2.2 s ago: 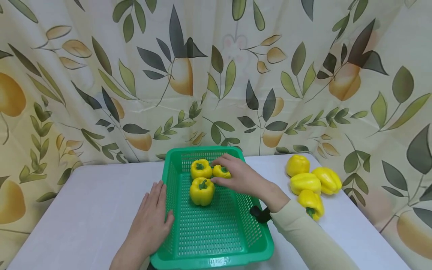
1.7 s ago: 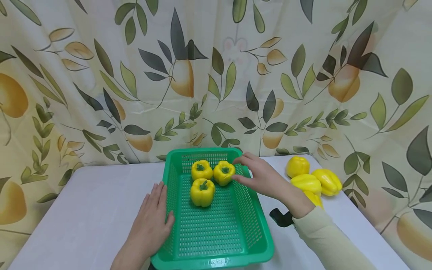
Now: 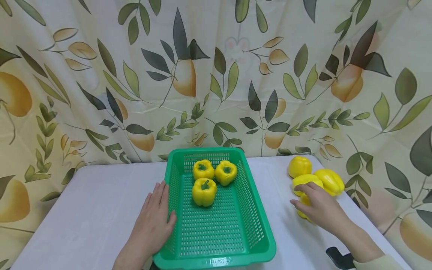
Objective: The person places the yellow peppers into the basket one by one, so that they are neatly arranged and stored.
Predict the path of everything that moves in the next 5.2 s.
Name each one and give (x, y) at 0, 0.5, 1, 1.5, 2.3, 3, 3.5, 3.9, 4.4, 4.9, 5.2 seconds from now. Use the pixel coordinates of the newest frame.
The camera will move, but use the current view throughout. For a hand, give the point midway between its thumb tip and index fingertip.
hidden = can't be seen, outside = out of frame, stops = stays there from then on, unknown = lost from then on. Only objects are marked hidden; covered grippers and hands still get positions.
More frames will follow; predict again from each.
yellow bell pepper: (306, 207) (308, 207) (309, 205) (310, 206) (310, 207) (310, 206) (307, 205) (303, 203) (296, 198) (293, 192) (290, 189)
right hand: (298, 197) (310, 204) (310, 205) (313, 203) (316, 201) (316, 204) (313, 203) (308, 200) (303, 194) (303, 188) (301, 184)

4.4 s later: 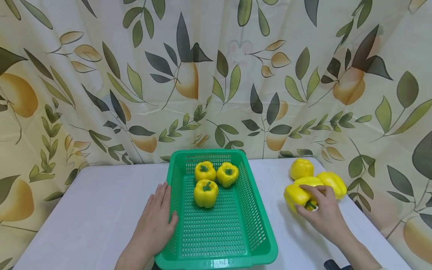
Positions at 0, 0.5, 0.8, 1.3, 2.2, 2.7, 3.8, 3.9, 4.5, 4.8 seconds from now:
yellow bell pepper: (298, 199) (295, 192) (293, 189) (286, 185) (270, 173) (258, 172) (238, 181) (237, 182) (232, 190) (230, 194)
right hand: (305, 196) (304, 190) (303, 186) (298, 180) (283, 168) (268, 166) (241, 177) (240, 178) (234, 186) (234, 191)

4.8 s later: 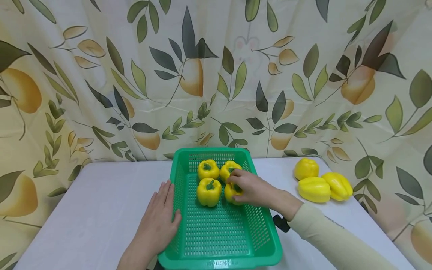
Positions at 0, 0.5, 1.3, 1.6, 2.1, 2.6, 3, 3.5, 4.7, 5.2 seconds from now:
yellow bell pepper: (315, 190) (315, 190) (315, 190) (315, 190) (315, 190) (315, 190) (315, 191) (313, 191) (305, 194) (302, 186)
right hand: (238, 190) (236, 192) (246, 184) (259, 179) (282, 180) (306, 185) (318, 187) (321, 190) (315, 192) (313, 183)

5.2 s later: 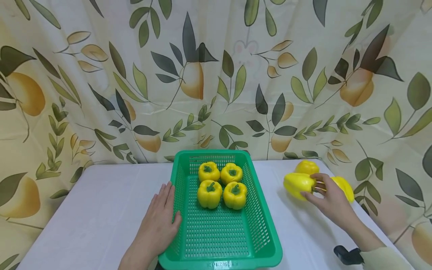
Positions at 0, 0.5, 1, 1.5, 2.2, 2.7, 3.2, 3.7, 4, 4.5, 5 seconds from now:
yellow bell pepper: (300, 186) (294, 180) (282, 178) (264, 180) (237, 191) (225, 204) (217, 212) (213, 217) stops
right hand: (313, 185) (307, 178) (296, 174) (276, 175) (246, 187) (229, 200) (220, 212) (216, 217) (216, 216) (216, 217) (227, 203)

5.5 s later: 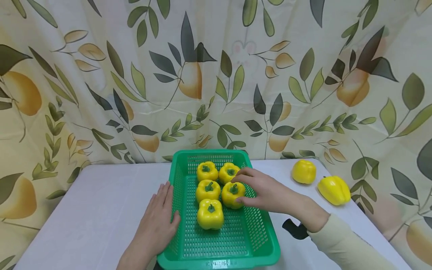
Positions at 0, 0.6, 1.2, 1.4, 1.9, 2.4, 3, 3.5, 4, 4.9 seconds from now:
yellow bell pepper: (334, 191) (334, 191) (334, 191) (334, 191) (334, 191) (334, 191) (327, 186) (326, 186) (325, 186) (330, 187)
right hand: (240, 191) (264, 184) (286, 184) (292, 185) (309, 185) (322, 184) (331, 183) (332, 183) (334, 187) (335, 183)

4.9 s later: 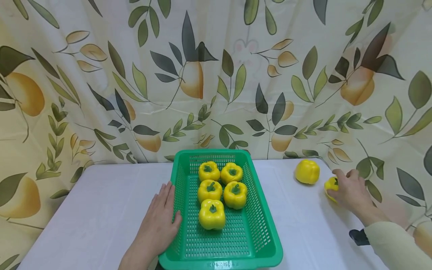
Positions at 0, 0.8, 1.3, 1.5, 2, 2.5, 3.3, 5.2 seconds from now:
yellow bell pepper: (333, 189) (331, 187) (318, 185) (314, 185) (308, 183) (297, 181) (278, 179) (243, 213)
right hand: (339, 183) (333, 181) (321, 179) (317, 180) (312, 178) (304, 175) (287, 174) (247, 213)

